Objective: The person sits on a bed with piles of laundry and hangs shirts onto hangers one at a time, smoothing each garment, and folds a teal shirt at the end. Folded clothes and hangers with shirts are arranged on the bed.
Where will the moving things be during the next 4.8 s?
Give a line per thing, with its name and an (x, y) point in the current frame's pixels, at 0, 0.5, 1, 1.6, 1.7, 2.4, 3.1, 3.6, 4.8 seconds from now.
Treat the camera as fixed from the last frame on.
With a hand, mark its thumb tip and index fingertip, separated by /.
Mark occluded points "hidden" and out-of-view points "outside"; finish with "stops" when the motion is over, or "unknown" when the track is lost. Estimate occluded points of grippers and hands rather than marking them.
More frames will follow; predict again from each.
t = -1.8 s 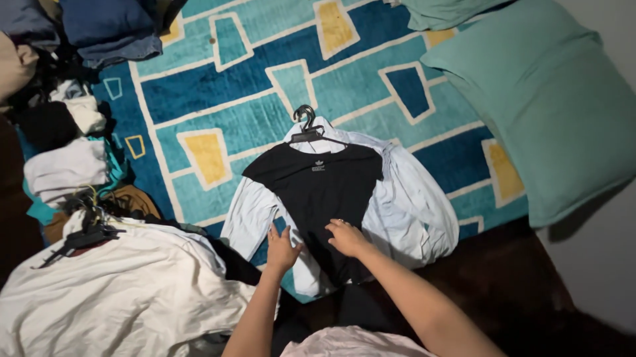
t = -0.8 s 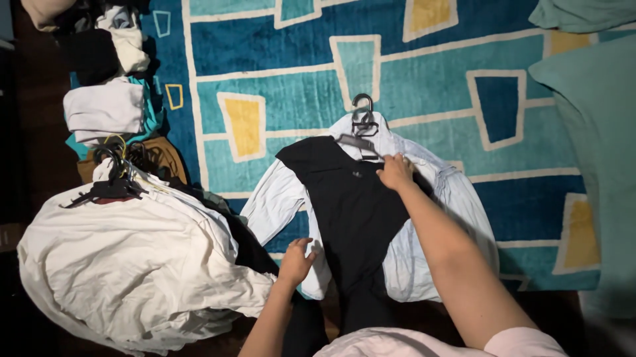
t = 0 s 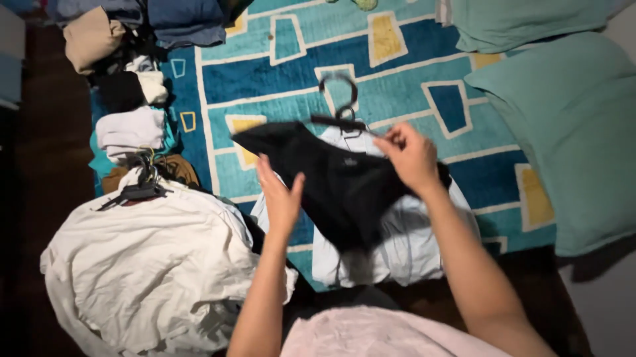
black t-shirt on hanger: (340, 183) (280, 161) (310, 235) (307, 206) (305, 201) (292, 237) (288, 232) (308, 227) outside
left hand: (301, 174)/(262, 156) (264, 177)/(242, 161) (201, 210)/(202, 196) (181, 204)/(141, 189) (241, 187)/(209, 172) (225, 209)/(211, 210) (238, 216)/(224, 211) (183, 240)/(171, 220) outside
right hand: (376, 140)/(389, 136) (384, 162)/(397, 156) (387, 147)/(401, 143) (359, 161)/(372, 153) (353, 166)/(365, 156) (358, 182)/(354, 162) (320, 199)/(318, 180) (371, 166)/(371, 153) outside

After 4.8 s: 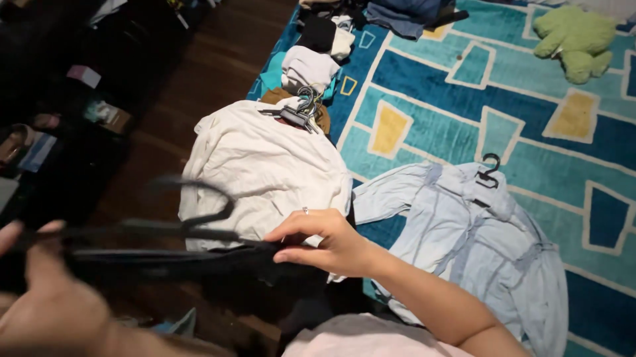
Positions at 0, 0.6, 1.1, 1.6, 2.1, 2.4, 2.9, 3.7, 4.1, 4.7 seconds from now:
black t-shirt on hanger: (174, 268) (255, 181) (264, 165) (267, 175) stops
left hand: (65, 225)/(40, 223) (229, 122)/(226, 119) (259, 110)/(256, 105) (293, 162)/(282, 126) (292, 171)/(281, 135) (299, 171)/(289, 146) (372, 192)/(368, 168) (407, 237)/(405, 227) (404, 242)/(400, 232) (452, 210)/(450, 181)
right hand: (282, 261)/(271, 241) (307, 159)/(308, 151) (301, 141)/(307, 133) (313, 156)/(323, 131) (331, 170)/(333, 150) (354, 190)/(356, 171) (410, 221)/(415, 206) (509, 215)/(528, 203) (501, 223)/(517, 209) (523, 208)/(534, 210)

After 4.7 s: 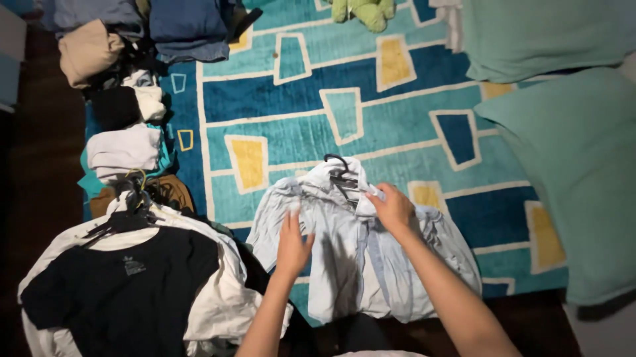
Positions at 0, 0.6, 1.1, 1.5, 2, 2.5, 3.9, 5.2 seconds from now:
light blue button shirt on hanger: (358, 243) (336, 298) (269, 334) (267, 325) (272, 317) (270, 320) outside outside
left hand: (313, 237)/(297, 212) (283, 262)/(273, 251) outside/(198, 338) (237, 275)/(234, 267) (225, 295)/(228, 293) (241, 290)/(225, 284) outside unknown
right hand: (367, 196)/(378, 190) (338, 268)/(360, 256) (323, 262)/(318, 248) (285, 299)/(274, 292) (302, 264)/(294, 254) (314, 272)/(313, 260) (342, 340)/(345, 339) outside

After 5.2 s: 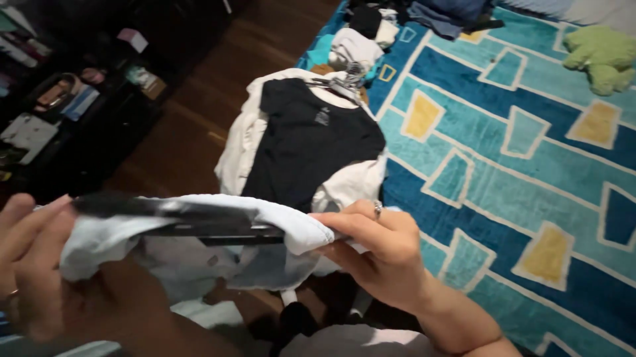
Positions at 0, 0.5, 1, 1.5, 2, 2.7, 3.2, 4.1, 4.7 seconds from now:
light blue button shirt on hanger: (209, 253) (214, 162) (300, 122) (332, 136) stops
left hand: (107, 207)/(78, 201) (181, 110)/(172, 97) (293, 71)/(286, 40) (294, 146)/(305, 126) (288, 122)/(290, 100) (246, 92)/(256, 73) (280, 56)/(292, 43) (318, 50)/(333, 46) (332, 70)/(343, 68)
right hand: (318, 239)/(317, 215) (284, 158)/(286, 145) (344, 83)/(360, 69) (318, 139)/(336, 120) (295, 116)/(308, 102) (252, 86)/(267, 70) (280, 53)/(295, 38) (313, 38)/(332, 35) (358, 75)/(371, 66)

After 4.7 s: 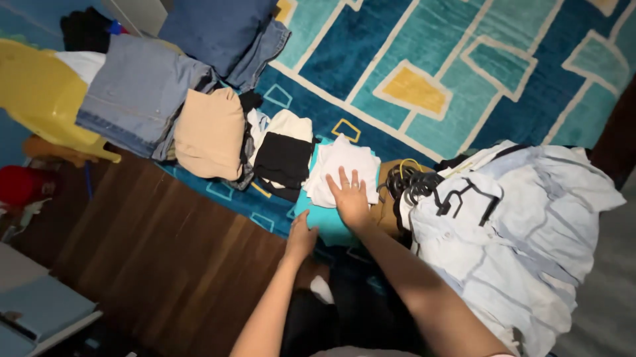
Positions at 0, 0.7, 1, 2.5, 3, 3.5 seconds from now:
folded white garment: (343, 171) (327, 183) (327, 177) (358, 121) (329, 143) (329, 143)
teal shirt: (326, 218) (326, 218) (326, 218) (327, 206) (323, 213) (301, 281)
left hand: (316, 228)/(306, 210) (322, 214)/(306, 204) (319, 209)/(311, 206) (304, 223)/(287, 220) (328, 237)/(318, 224) (264, 215)/(274, 209)
right hand: (342, 193)/(329, 173) (353, 167)/(346, 160) (357, 158)/(346, 146) (357, 156)/(350, 134) (320, 224)/(342, 211) (329, 255)/(328, 222)

